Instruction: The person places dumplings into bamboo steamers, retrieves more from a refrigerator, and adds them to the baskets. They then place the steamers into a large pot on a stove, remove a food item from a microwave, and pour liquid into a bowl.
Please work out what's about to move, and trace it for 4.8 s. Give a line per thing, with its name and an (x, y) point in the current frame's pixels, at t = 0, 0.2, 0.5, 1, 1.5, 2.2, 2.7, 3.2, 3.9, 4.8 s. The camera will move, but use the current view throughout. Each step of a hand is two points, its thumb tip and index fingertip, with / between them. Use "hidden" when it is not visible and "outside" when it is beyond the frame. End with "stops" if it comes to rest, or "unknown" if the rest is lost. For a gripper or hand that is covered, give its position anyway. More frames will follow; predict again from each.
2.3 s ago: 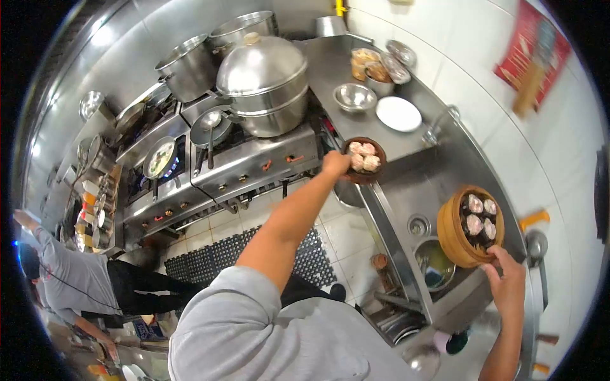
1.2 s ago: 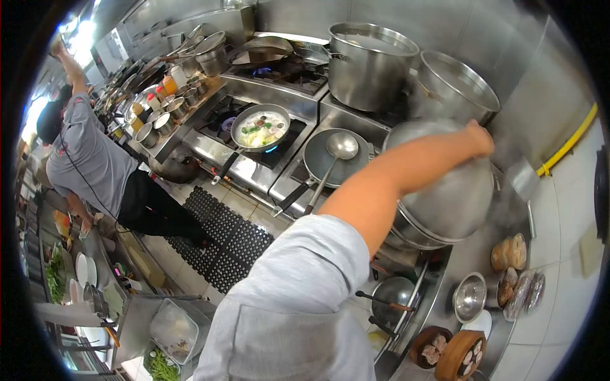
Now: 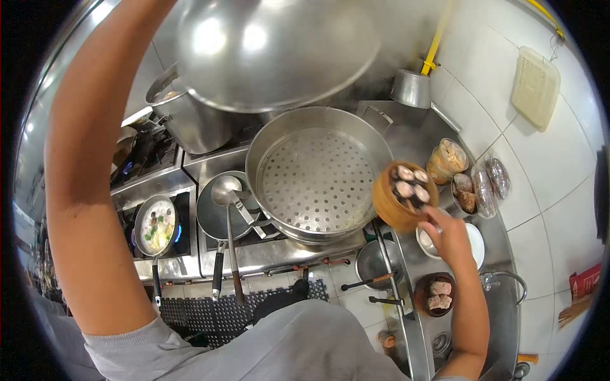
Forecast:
light bamboo steamer basket with dark-wrapped dumplings: (382, 188) (368, 170) (345, 164) (349, 167) (349, 167) (349, 167) (349, 167) hidden hidden hidden
dark bamboo steamer basket with pink dumplings: (436, 294) (436, 294) (436, 294) (436, 294) (437, 294) (436, 229) (318, 208) hidden hidden hidden
domed steel steamer lid: (248, 73) (229, 54) (208, 61) (243, 68) (286, 69) (252, 94) (261, 96) (339, 146) (329, 169) (390, 205)

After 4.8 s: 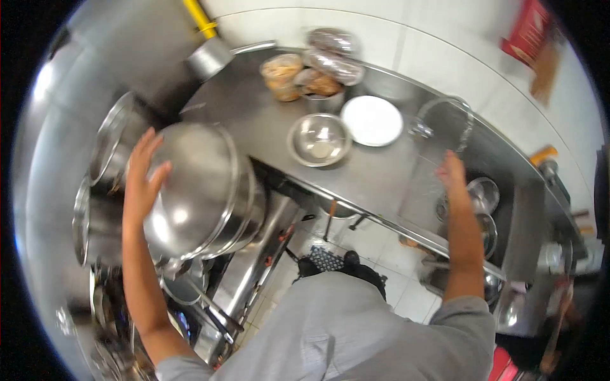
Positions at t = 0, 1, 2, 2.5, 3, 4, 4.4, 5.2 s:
empty steel mixing bowl: (318, 140) (430, 158) (304, 124) (396, 168) (486, 363) outside outside outside
left hand: (169, 164)/(160, 136) (422, 159)/(417, 161) (295, 156)/(293, 164) (373, 186)/(373, 178) (481, 360)/(490, 357) outside outside unknown
right hand: (449, 148)/(445, 154) (470, 156)/(465, 151) (446, 112)/(442, 107) (436, 297)/(433, 292) outside outside outside outside

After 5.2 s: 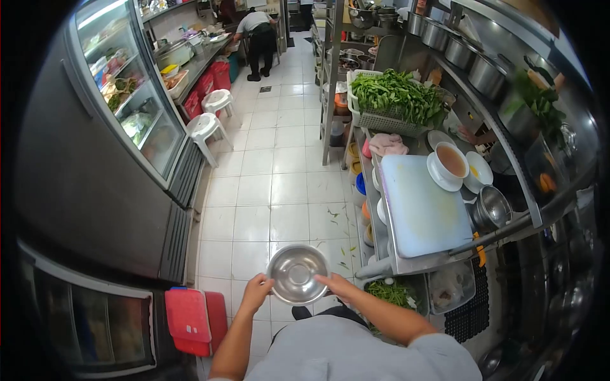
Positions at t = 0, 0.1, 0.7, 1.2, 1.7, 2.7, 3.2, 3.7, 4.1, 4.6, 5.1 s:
empty steel mixing bowl: (298, 274) (307, 261) (318, 95) (356, 42) (386, 74) stops
white bowl of broth with saucer: (449, 165) (449, 165) (449, 165) (449, 165) (449, 165) (449, 164) (448, 171) (429, 168) (404, 156) (381, 146) (367, 142)
left hand: (270, 276)/(269, 280) (279, 259)/(276, 263) (295, 97)/(293, 101) (344, 44)/(342, 43) (373, 66)/(372, 65) (432, 143)/(429, 149) (446, 145)/(440, 151) (427, 139)/(422, 148) (402, 130)/(401, 136) (377, 118)/(377, 126) (359, 118)/(360, 126)
right hand: (316, 275)/(313, 276) (333, 266)/(326, 268) (359, 199)/(355, 199) (362, 165)/(360, 168) (368, 146)/(368, 151) (460, 191)/(458, 194) (450, 190)/(451, 191) (433, 188)/(437, 190) (407, 175)/(414, 178) (387, 169)/(396, 169) (374, 164)/(379, 160)

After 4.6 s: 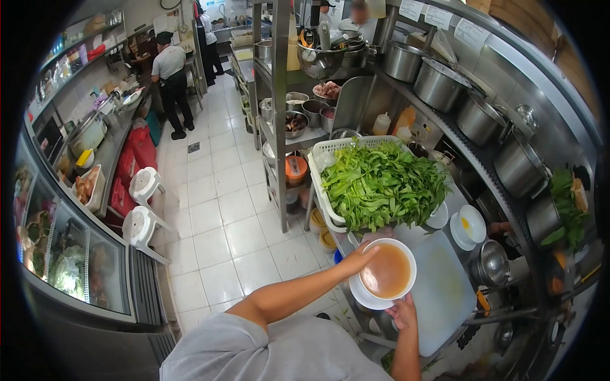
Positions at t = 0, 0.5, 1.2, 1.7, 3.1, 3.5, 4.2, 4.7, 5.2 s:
white bowl of broth with saucer: (385, 272) (367, 272) (314, 269) (266, 237) (178, 136) (152, 118) (132, 97) (129, 94) (127, 93)
left hand: (377, 245)/(371, 240) (351, 247)/(347, 243) (286, 253)/(288, 252) (205, 250)/(217, 251) (163, 271)/(167, 278) (133, 205)/(134, 213) (115, 147)/(108, 149) stops
right hand: (395, 296)/(401, 283) (380, 295)/(382, 282) (335, 288)/(332, 279) (294, 259)/(293, 252) (203, 153)/(203, 152) (173, 134)/(173, 133) (145, 111)/(146, 111) (140, 106)/(141, 106) (138, 105)/(138, 105)

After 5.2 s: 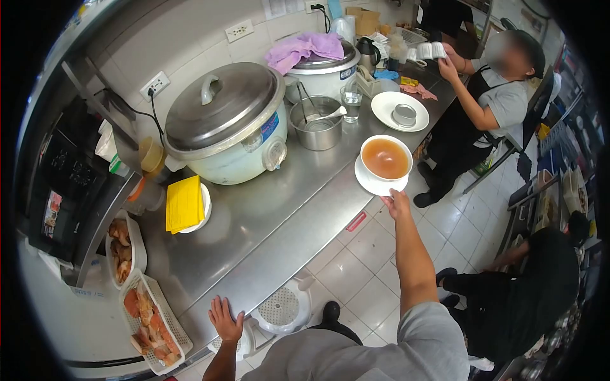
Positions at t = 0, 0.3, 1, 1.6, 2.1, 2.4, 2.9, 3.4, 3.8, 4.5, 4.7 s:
white bowl of broth with saucer: (384, 162) (382, 147) stops
left hand: (241, 313)/(224, 298) (242, 313)/(224, 298) (242, 327)/(230, 311) outside outside outside unknown
right hand: (390, 187)/(391, 181) (389, 171)/(389, 170) (349, 349)/(353, 347) outside outside unknown

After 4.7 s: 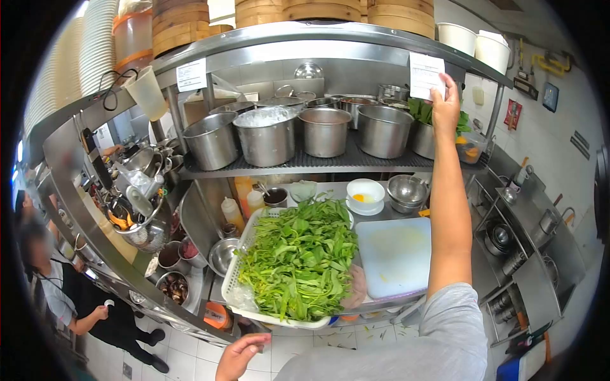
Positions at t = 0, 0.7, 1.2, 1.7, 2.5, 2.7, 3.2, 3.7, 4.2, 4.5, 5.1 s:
white paper order ticket: (426, 76) (443, 72) (436, 73) (436, 73) hidden hidden hidden hidden hidden hidden hidden
white paper order ticket: (192, 75) (192, 75) (192, 75) (262, 80) (441, 71) (443, 75) (443, 75) (443, 75) hidden hidden hidden
left hand: (256, 344)/(264, 337) (270, 338)/(279, 328) (256, 359)/(263, 349) (259, 374)/(266, 367) outside outside outside outside unknown
right hand: (432, 82)/(440, 69) (453, 73)/(453, 63) (234, 86)/(228, 82) (282, 76)/(272, 67) (450, 68)/(444, 58) (457, 100)/(458, 92) outside outside/(334, 380) outside unknown

